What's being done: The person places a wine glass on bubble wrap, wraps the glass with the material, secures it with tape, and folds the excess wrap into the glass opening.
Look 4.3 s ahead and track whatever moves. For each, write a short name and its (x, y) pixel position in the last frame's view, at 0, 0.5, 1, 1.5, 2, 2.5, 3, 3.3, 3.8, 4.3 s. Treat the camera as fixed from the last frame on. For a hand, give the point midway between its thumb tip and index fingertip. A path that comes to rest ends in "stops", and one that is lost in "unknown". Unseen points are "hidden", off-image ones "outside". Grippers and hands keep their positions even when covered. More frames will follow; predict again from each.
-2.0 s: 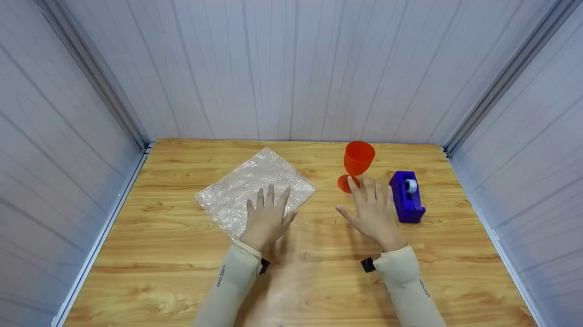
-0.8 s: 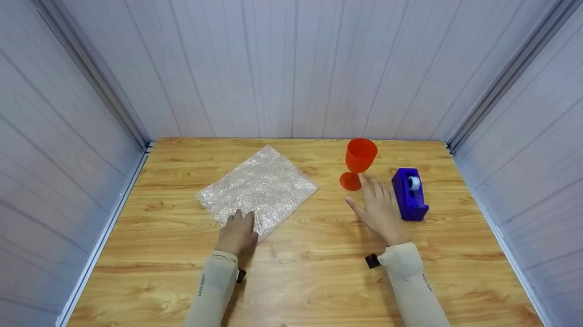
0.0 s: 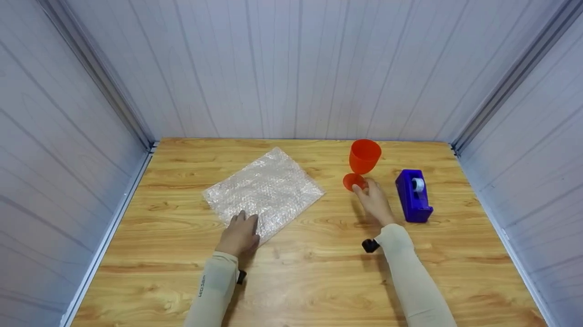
red plastic wine glass: (363, 163) (362, 162) (362, 160) (363, 151) (360, 141) (352, 134) (333, 130) (321, 126) stops
clear bubble wrap sheet: (263, 194) (264, 193) (265, 193) (267, 193) (269, 193) (271, 193) (271, 192) (271, 192) (281, 191) (280, 193)
right hand: (355, 181) (354, 175) (351, 171) (353, 164) (344, 158) (336, 154) (319, 150) (309, 149) (309, 151) (309, 153)

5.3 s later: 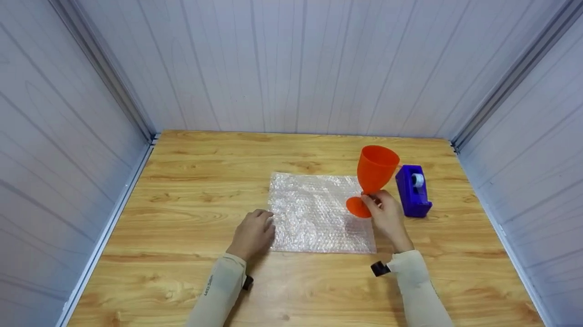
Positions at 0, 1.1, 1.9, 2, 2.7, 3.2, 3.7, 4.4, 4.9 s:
red plastic wine glass: (373, 177) (342, 188) (300, 192) (296, 193) (282, 197) stops
left hand: (271, 218) (268, 216) (263, 215) (263, 215) (263, 215) (265, 208) (276, 192) stops
right hand: (361, 195) (338, 211) (297, 214) (293, 215) (276, 215) (276, 216) (278, 216) (282, 210) (286, 193)

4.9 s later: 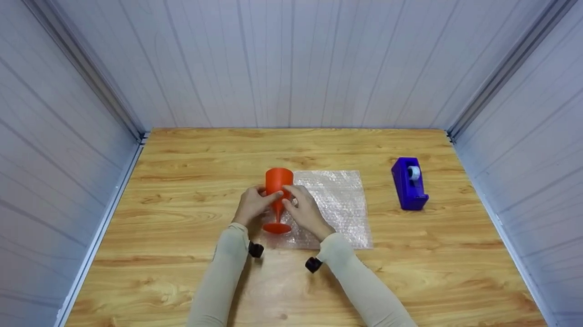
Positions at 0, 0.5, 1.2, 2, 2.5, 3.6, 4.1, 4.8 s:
red plastic wine glass: (279, 194) (281, 195) (283, 194) (285, 194) (287, 193) (292, 193) stops
right hand: (280, 191) (283, 192) (284, 192) (287, 193) (290, 193) (298, 199) stops

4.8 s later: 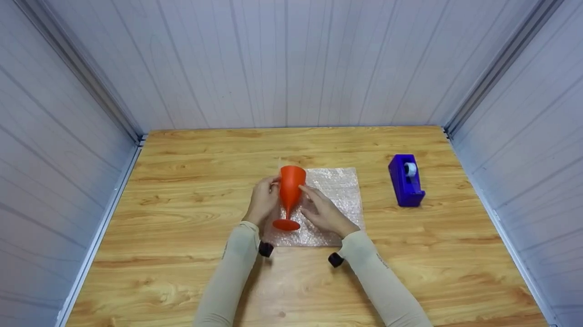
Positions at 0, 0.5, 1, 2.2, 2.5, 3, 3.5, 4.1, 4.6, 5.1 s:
red plastic wine glass: (291, 192) (294, 192) (296, 191) (303, 192) (303, 192) (306, 192) (308, 192) stops
left hand: (276, 179) (281, 181) (285, 181) (295, 178) (295, 178) (299, 179) (300, 177) (301, 178) (302, 177) (307, 178)
right hand: (298, 197) (300, 197) (302, 195) (305, 194) (305, 192) (306, 193) (311, 193) (313, 192) stops

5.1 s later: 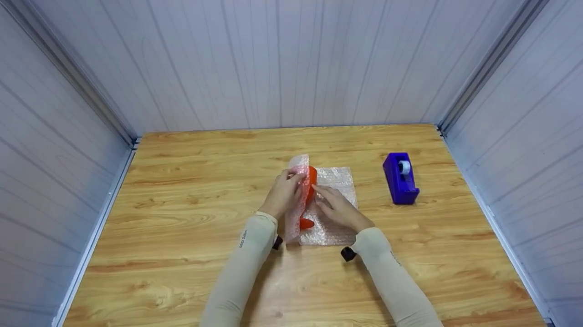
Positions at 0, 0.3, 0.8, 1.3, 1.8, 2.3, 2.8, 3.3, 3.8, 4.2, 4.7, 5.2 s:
red plastic wine glass: (307, 192) (308, 191) (309, 191) (309, 191) (311, 191) (311, 191) (313, 191) (313, 191) (315, 191) stops
right hand: (312, 193) (313, 193) (313, 192) (314, 192) (315, 193) (317, 192) (321, 190) (320, 189) (322, 187) (323, 188) stops

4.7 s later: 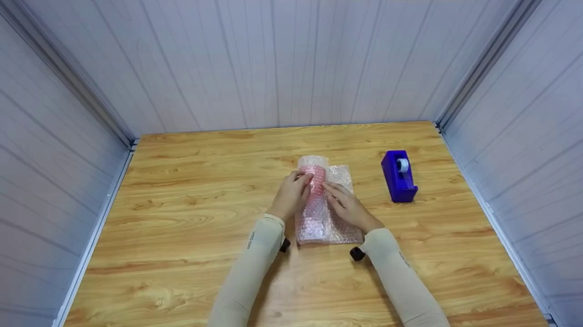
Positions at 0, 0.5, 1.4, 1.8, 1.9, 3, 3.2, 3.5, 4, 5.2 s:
red plastic wine glass: (315, 191) (317, 190) (321, 190) (322, 190) (322, 191) (326, 190) (327, 190) (329, 190) (331, 191) (336, 190)
clear bubble wrap sheet: (323, 202) (325, 201) (328, 201) (328, 201) (329, 202) (331, 201) (331, 201) (333, 201) stops
left hand: (309, 177) (309, 178) (318, 179) (320, 179) (321, 179) (322, 179) (325, 179) (328, 179) stops
right hand: (322, 189) (323, 192) (328, 190) (329, 188) (329, 187) (333, 185) (334, 185) (333, 185) (335, 185) (341, 184)

